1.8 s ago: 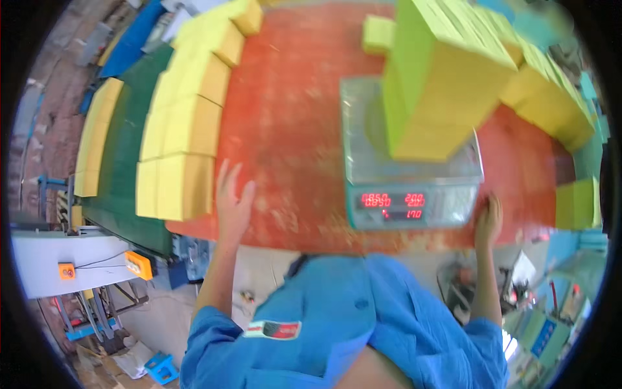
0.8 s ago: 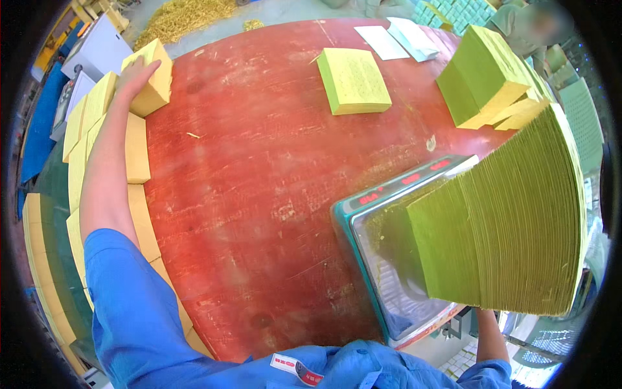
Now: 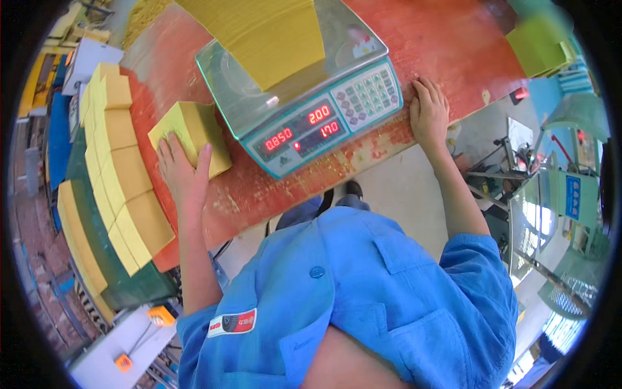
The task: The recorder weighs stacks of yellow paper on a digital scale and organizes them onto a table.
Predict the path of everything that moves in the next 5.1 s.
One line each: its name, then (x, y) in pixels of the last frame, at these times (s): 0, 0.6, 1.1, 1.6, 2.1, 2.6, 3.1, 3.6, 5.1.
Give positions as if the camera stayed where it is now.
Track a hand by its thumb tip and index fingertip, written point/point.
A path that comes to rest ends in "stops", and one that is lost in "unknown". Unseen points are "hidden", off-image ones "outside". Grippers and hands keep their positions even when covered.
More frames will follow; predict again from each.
short yellow paper stack: (191, 139) (194, 155) stops
thin bundle of yellow paper: hidden hidden (160, 176) (174, 201) (159, 236) hidden hidden hidden hidden
left hand: (203, 150)/(166, 135) (201, 196)/(184, 175) (179, 192)/(170, 180) (205, 219)/(187, 207) (176, 226)/(175, 213) unknown
right hand: (417, 100)/(417, 83) (414, 101)/(412, 91) (400, 117)/(394, 106) (215, 185)/(215, 165) (236, 196)/(208, 139) unknown

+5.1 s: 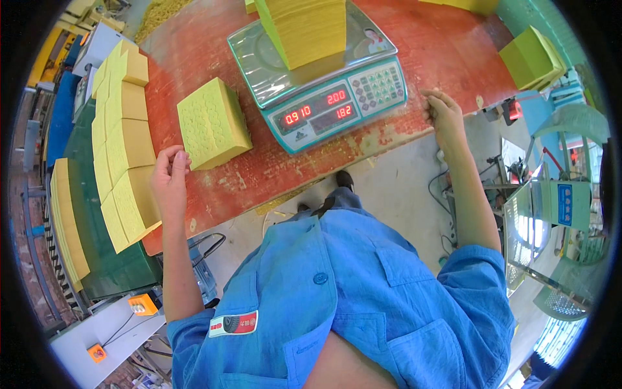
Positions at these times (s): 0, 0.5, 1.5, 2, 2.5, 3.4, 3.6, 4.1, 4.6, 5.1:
tall yellow paper stack: (306, 29) (306, 29) (306, 29) (306, 29) (306, 29) (306, 29) (306, 29) (306, 29) (306, 29) (244, 26)
few yellow paper sheets: hidden hidden outside (256, 142) (230, 144) (211, 113) (216, 115) (210, 120) (209, 119) hidden
left hand: (180, 153)/(182, 149) outside (257, 41)/(258, 32) (242, 217)/(235, 182) (226, 191)/(235, 170) (208, 80)/(212, 74) (210, 83)/(213, 77) (195, 89)/(199, 80) (166, 84)/(160, 73) outside
right hand: (430, 97)/(423, 93) (412, 79)/(404, 76) (435, 50)/(364, 51) (286, 160)/(272, 138) (275, 120)/(261, 106) (233, 124)/(236, 133) (237, 128)/(245, 139) (236, 138)/(249, 137) (291, 83)/(293, 80) outside

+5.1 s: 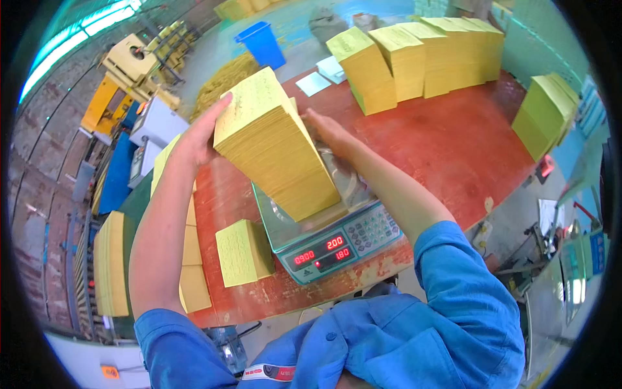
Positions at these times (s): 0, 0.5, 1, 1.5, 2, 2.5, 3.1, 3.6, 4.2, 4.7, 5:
tall yellow paper stack: (275, 146) (272, 177) (337, 192) (475, 169) (475, 170) (465, 144) (452, 150) (479, 127) (488, 131) (529, 116) (530, 111)
left hand: (229, 95)/(242, 108) (231, 141)/(245, 153) (273, 177)/(284, 174) (436, 178)/(428, 172) (425, 163)/(425, 167) (454, 180)/(434, 166) (387, 172)/(386, 160) (451, 108)/(447, 108) (481, 111)/(476, 116) (532, 107)/(513, 102) (531, 98)/(509, 95)
right hand: (309, 114)/(303, 118) (354, 221)/(343, 223) (400, 212)/(384, 215) (511, 157)/(515, 160) (510, 150)/(505, 153) (502, 159)/(497, 129) (494, 164)/(491, 134) (516, 132)/(504, 125) (518, 138)/(507, 141) (535, 182)/(531, 173) (520, 183)/(517, 173)

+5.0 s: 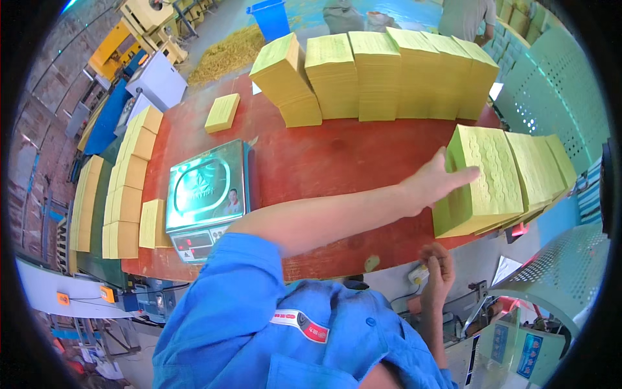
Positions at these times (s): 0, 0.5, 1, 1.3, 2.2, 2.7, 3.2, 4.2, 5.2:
short yellow paper stack: (154, 225) (154, 225) (154, 225) (154, 225) (154, 225) (154, 225) (154, 225) (154, 225) (153, 272)
left hand: (475, 168)/(455, 150) (247, 68)/(256, 75) (268, 52)/(288, 56) (272, 59)/(284, 61) (275, 67)/(283, 68) (268, 77)/(280, 85) (279, 86)/(294, 90) (142, 239)/(147, 234) (155, 285)/(162, 279)
right hand: (433, 259)/(434, 246) (352, 167)/(352, 155) (321, 129)/(328, 115) (319, 129)/(326, 111) (310, 122)/(320, 103) (314, 133)/(323, 116) (310, 151)/(310, 135) (217, 284)/(209, 276) (163, 286)/(168, 262)

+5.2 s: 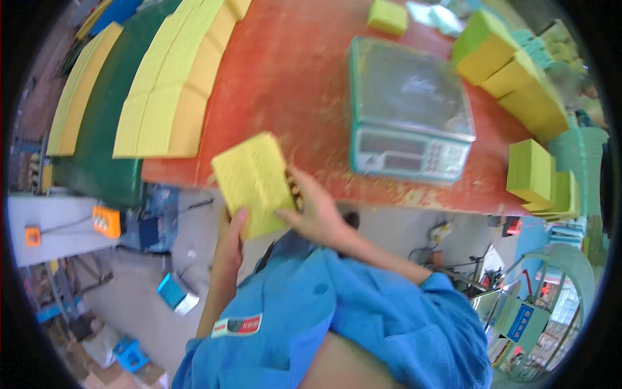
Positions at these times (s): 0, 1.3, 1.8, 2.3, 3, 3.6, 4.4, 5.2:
short yellow paper stack: (255, 185) (418, 27) (425, 3) (387, 16) outside (425, 40) (419, 36) (419, 36)
left hand: (244, 207)/(246, 197) (421, 24)/(403, 21) outside outside outside (419, 39)/(408, 44) (474, 156)/(468, 156) (478, 143)/(473, 144)
right hand: (282, 211)/(296, 170) (471, 196)/(473, 188) (467, 204)/(467, 192) (510, 99)/(499, 79) (499, 97)/(495, 108) (465, 193)/(458, 201) (497, 224)/(497, 220) (513, 238)/(511, 235)

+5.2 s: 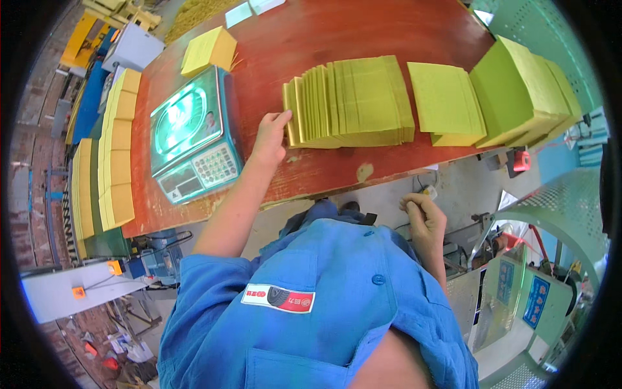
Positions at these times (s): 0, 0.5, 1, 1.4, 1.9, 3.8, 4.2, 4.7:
tall yellow paper stack: (352, 102) (376, 101) (374, 101) (353, 100) (326, 112) (462, 87) (441, 86) (439, 87)
left hand: (288, 110)/(293, 112) (336, 97)/(338, 102) (329, 107)/(331, 97) (320, 110)/(321, 102) (305, 122)/(301, 111) (425, 46)/(422, 54) (410, 68)/(420, 71) (399, 30)/(412, 42)
right hand: (411, 205)/(407, 202) (426, 193)/(423, 186) (414, 156)/(427, 141) (382, 152)/(393, 137) (348, 160)/(372, 124) (492, 177)/(509, 162) (472, 144)/(490, 134) (474, 151)/(493, 137)

